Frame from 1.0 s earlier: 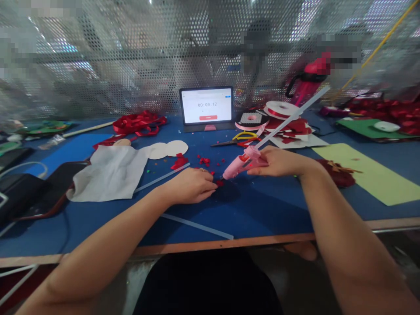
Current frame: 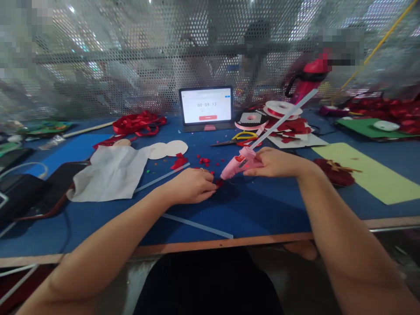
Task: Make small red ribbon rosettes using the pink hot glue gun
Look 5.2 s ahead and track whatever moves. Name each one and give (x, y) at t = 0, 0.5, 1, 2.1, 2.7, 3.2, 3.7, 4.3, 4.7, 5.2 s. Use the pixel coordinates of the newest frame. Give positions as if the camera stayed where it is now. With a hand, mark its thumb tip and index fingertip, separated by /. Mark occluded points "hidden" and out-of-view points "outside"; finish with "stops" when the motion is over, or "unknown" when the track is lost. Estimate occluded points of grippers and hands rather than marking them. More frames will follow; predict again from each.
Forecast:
pink hot glue gun: (240, 162) (240, 162) (241, 161) (238, 167) (239, 143) stops
left hand: (214, 192)/(214, 193) (214, 192)/(216, 192) (215, 192)/(215, 192) (214, 194)/(217, 191) (214, 194)/(216, 191) (214, 194)/(217, 191) (213, 194)/(215, 190) (211, 185)/(209, 186) (212, 175)/(209, 174) (215, 175)/(213, 176)
right hand: (243, 174)/(261, 173) (243, 175)/(262, 173) (245, 174)/(259, 173) (241, 177)/(258, 176) (236, 154)/(242, 155) (248, 165)/(258, 160) (229, 185)/(228, 182) (228, 178)/(228, 180) (227, 174)/(228, 176) (228, 173)/(228, 177)

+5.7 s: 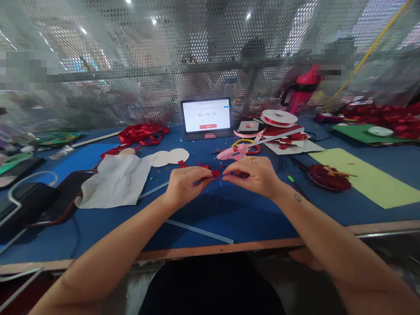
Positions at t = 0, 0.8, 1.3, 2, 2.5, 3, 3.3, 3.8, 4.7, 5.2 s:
left hand: (212, 176)/(213, 178) (214, 181)/(216, 182) (215, 180)/(217, 181) (214, 178)/(217, 180) (212, 178)/(216, 179) (213, 181)/(215, 175) (212, 181)/(215, 176) (212, 182)/(207, 189) (218, 182)/(218, 180) (216, 177)/(213, 182)
right hand: (225, 177)/(224, 175) (222, 179)/(220, 176) (222, 177)/(222, 177) (223, 178)/(222, 178) (224, 179)/(219, 180) (225, 183)/(218, 183) (224, 184)/(217, 185) (221, 183)/(217, 184) (221, 177)/(221, 177) (220, 175)/(217, 177)

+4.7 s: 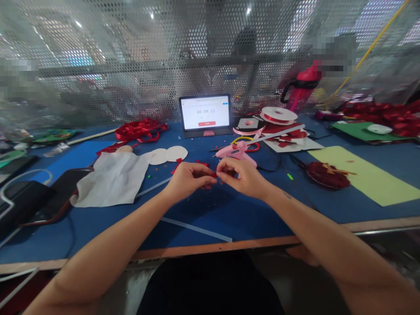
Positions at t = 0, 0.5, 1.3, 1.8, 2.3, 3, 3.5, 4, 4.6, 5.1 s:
pink hot glue gun: (236, 151) (236, 151) (236, 151) (236, 151) (236, 151) (251, 146) (238, 167) stops
small red ribbon piece: (216, 178) (213, 174) (201, 176) hidden hidden hidden hidden hidden hidden hidden
small red ribbon piece: hidden hidden hidden hidden (210, 183) (215, 189) stops
left hand: (217, 180)/(216, 178) (214, 175)/(212, 180) (201, 172)/(196, 173) (199, 174)/(196, 176) (206, 182)/(210, 185) (212, 191)/(204, 191) (213, 202)/(208, 202) stops
right hand: (220, 175)/(219, 175) (219, 173)/(216, 175) (236, 166)/(250, 172) (245, 169)/(252, 159) (235, 165)/(243, 163) (248, 159)/(252, 157) (239, 179)/(254, 176) stops

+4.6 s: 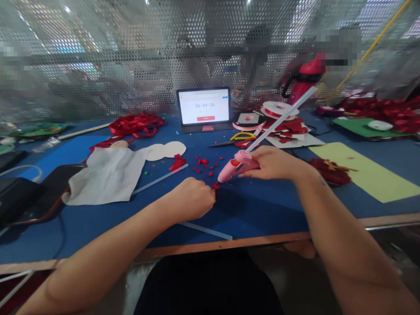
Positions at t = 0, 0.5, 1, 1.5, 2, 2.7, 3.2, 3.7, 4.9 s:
pink hot glue gun: (238, 164) (237, 167) (237, 167) (239, 169) (240, 155) (234, 147) stops
small red ribbon piece: (216, 186) (215, 186) (216, 186) (216, 186) (216, 186) (216, 186) (216, 187) (215, 187) (217, 175)
left hand: (212, 200)/(208, 199) (212, 200)/(208, 199) (212, 200)/(208, 198) (212, 199)/(209, 198) (212, 200)/(209, 197) (212, 200)/(209, 198) (211, 200)/(208, 200) (211, 199)/(206, 202) (215, 175)/(212, 176)
right hand: (240, 175)/(252, 174) (241, 177)/(251, 174) (241, 176)/(250, 174) (243, 178)/(245, 173) (241, 166)/(257, 164) (233, 159)/(239, 154) (225, 189)/(223, 185) (223, 186)/(221, 186) (227, 173)/(229, 176)

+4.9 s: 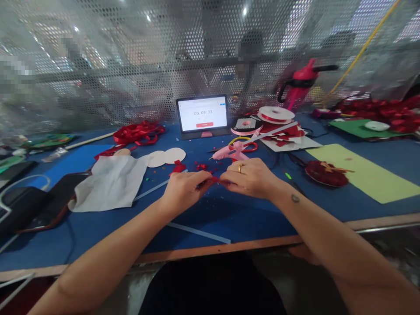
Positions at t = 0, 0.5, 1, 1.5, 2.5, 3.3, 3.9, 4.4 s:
left hand: (213, 180)/(211, 180) (210, 177)/(210, 178) (212, 179)/(212, 181) (211, 178)/(213, 181) (210, 179)/(212, 181) (208, 179)/(212, 182) (206, 180)/(208, 182) (201, 180)/(202, 184)
right hand: (224, 177)/(226, 180) (222, 177)/(222, 174) (219, 179)/(217, 175) (220, 178)/(218, 177) (221, 180)/(218, 185) (220, 181)/(218, 182) (219, 184)/(218, 189) (220, 179)/(211, 177)

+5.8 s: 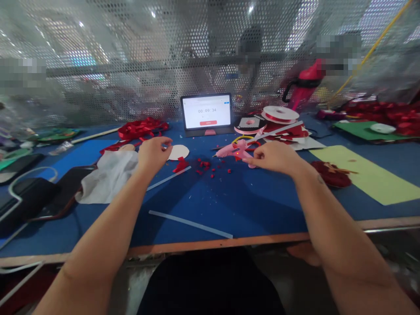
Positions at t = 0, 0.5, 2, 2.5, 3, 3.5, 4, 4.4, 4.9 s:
pink hot glue gun: (236, 150) (236, 150) (242, 144) (231, 165) (229, 166) (229, 166) (231, 165) (230, 167) (223, 165)
small red ribbon piece: (167, 145) (180, 158) stops
left hand: (172, 147)/(173, 143) (182, 163)/(180, 163) (196, 174)/(199, 175) (201, 199)/(207, 188) stops
right hand: (244, 160)/(261, 167) (237, 164)/(247, 161) (239, 156)/(240, 154) (233, 176)/(240, 172) (231, 176)/(244, 173) (232, 176)/(245, 173) (234, 175)/(245, 172) (234, 177)/(248, 176) (229, 176)/(241, 173)

